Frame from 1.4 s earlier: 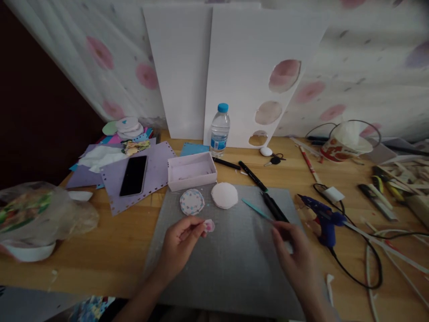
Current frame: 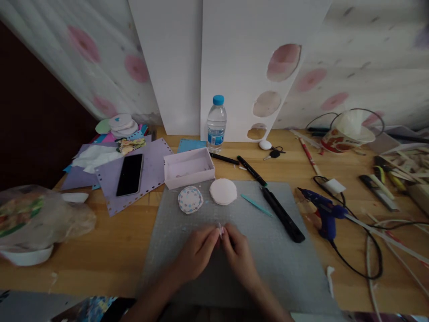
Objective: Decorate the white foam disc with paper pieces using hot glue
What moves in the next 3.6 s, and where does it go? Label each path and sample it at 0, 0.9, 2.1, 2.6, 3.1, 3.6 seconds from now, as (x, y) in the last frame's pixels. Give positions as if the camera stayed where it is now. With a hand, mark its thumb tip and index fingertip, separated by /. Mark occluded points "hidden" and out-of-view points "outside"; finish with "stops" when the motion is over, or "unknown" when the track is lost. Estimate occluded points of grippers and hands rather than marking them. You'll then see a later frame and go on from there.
small pink and white paper piece: (221, 232) hidden (219, 218) (221, 219) (223, 215) (216, 213)
left hand: (219, 231)/(218, 249) (216, 220)/(215, 233) (222, 220)/(218, 234) (217, 214)/(216, 228) (222, 210)/(220, 225) (214, 215)/(216, 216)
right hand: (221, 229)/(222, 244) (224, 232)/(228, 240) (221, 211)/(223, 228) (223, 209)/(222, 226) (225, 213)/(227, 226) (244, 220)/(237, 210)

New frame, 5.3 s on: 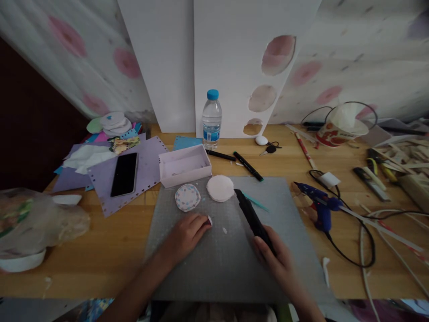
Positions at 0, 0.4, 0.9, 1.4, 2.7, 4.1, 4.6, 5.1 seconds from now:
large black utility knife: (255, 224) (253, 240) (236, 247) (233, 245) (229, 245) (228, 243) (231, 235) (261, 227)
right hand: (256, 239)/(253, 231) (252, 249)/(254, 248) (240, 263)/(235, 234) (237, 260)/(231, 240) (236, 260)/(230, 240) (233, 257)/(232, 249) (240, 247)/(235, 241) (261, 237)/(257, 226)

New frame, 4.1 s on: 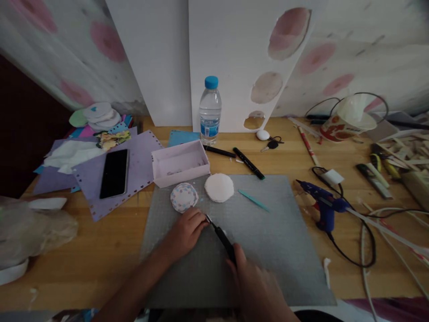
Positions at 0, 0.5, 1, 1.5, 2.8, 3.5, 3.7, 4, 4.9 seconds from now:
small pink and white paper piece: (206, 218) (208, 219) (209, 219) (215, 241) (159, 223) (209, 249) (213, 255) (218, 257) (214, 264)
large black utility knife: (227, 245) (230, 238) (262, 230) stops
left hand: (208, 222)/(208, 226) (209, 223)/(210, 224) (207, 223)/(208, 223) (209, 249)/(217, 241) (152, 229)/(157, 224) (206, 254)/(208, 266) (220, 267)/(214, 269) (223, 264)/(221, 272) (215, 256)/(212, 277)
right hand: (233, 261)/(231, 251) (240, 252)/(234, 244) (262, 241)/(257, 228) (263, 258)/(271, 259) outside/(141, 315) (209, 258)/(215, 271) (214, 259)/(224, 281) (222, 257)/(228, 283) (209, 273)/(214, 272)

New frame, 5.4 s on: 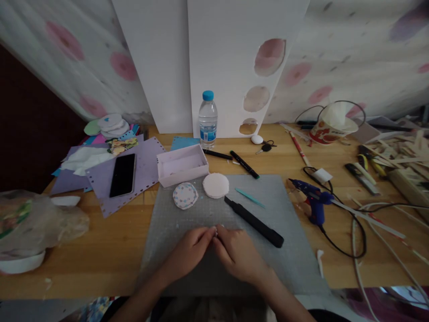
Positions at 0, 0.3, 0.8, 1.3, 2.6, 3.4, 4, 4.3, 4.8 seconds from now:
small pink and white paper piece: (216, 232) (216, 229) (211, 224) (207, 220) (208, 217) (206, 219) (206, 219) (206, 219) (209, 218)
large black utility knife: (255, 223) (255, 223) (255, 223) (253, 219) (231, 246) (226, 245) (225, 245) (225, 246) (245, 245)
left hand: (215, 228)/(219, 245) (214, 229)/(220, 242) (213, 227)/(219, 240) (203, 220)/(212, 216) (203, 222)/(207, 222) (202, 221)/(209, 221) (201, 217)/(206, 218) stops
right hand: (215, 238)/(215, 244) (217, 236)/(216, 242) (212, 238)/(211, 242) (246, 227)/(253, 216) (231, 258)/(228, 253) (224, 253)/(223, 246) (223, 253)/(222, 247) (224, 255)/(223, 250) (245, 250)/(243, 240)

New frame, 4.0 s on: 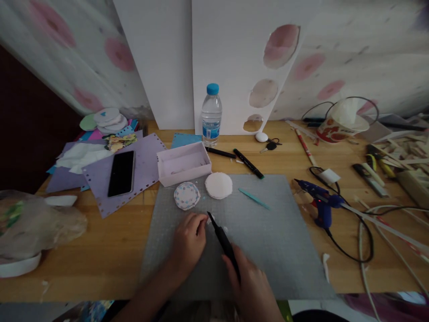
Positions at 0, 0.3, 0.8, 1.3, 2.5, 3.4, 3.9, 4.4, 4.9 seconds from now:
small pink and white paper piece: (208, 221) (208, 221) (212, 220) (212, 229) (218, 245) (215, 210) (214, 213) (213, 213) (216, 217)
large black utility knife: (227, 248) (228, 249) (249, 248) (260, 225) (265, 228) stops
left hand: (203, 219)/(208, 220) (203, 220)/(209, 221) (206, 220)/(211, 221) (200, 238)/(214, 235) (219, 253)/(215, 269) (214, 206)/(210, 221) (212, 209)/(211, 224) (212, 207)/(207, 224) (214, 209)/(213, 227)
right hand: (226, 257)/(224, 249) (227, 259)/(226, 253) (249, 255)/(247, 243) (252, 232)/(255, 227) (220, 251)/(220, 262) (215, 216)/(216, 220) (215, 218)/(215, 223) (211, 216)/(213, 222) (218, 213)/(216, 222)

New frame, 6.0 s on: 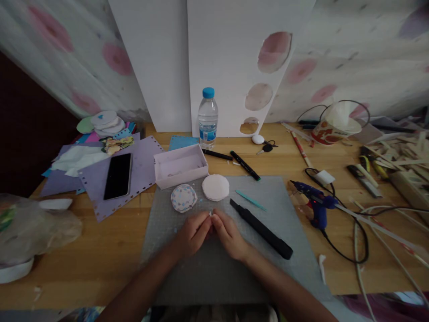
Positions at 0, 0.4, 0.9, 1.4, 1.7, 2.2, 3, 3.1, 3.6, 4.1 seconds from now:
left hand: (212, 219)/(208, 235) (212, 221)/(207, 238) (210, 210)/(199, 225) (217, 221)/(215, 231) (220, 219)/(217, 230) (214, 217)/(210, 232) (212, 214)/(207, 232) (211, 214)/(206, 232) (212, 217)/(205, 230) (212, 218)/(211, 230)
right hand: (213, 216)/(213, 230) (215, 218)/(214, 234) (216, 218)/(218, 230) (213, 222)/(217, 228) (217, 217)/(220, 225) (214, 221)/(217, 227) (212, 221)/(214, 229) (211, 223)/(214, 230) (212, 220)/(216, 226) (218, 214)/(219, 220)

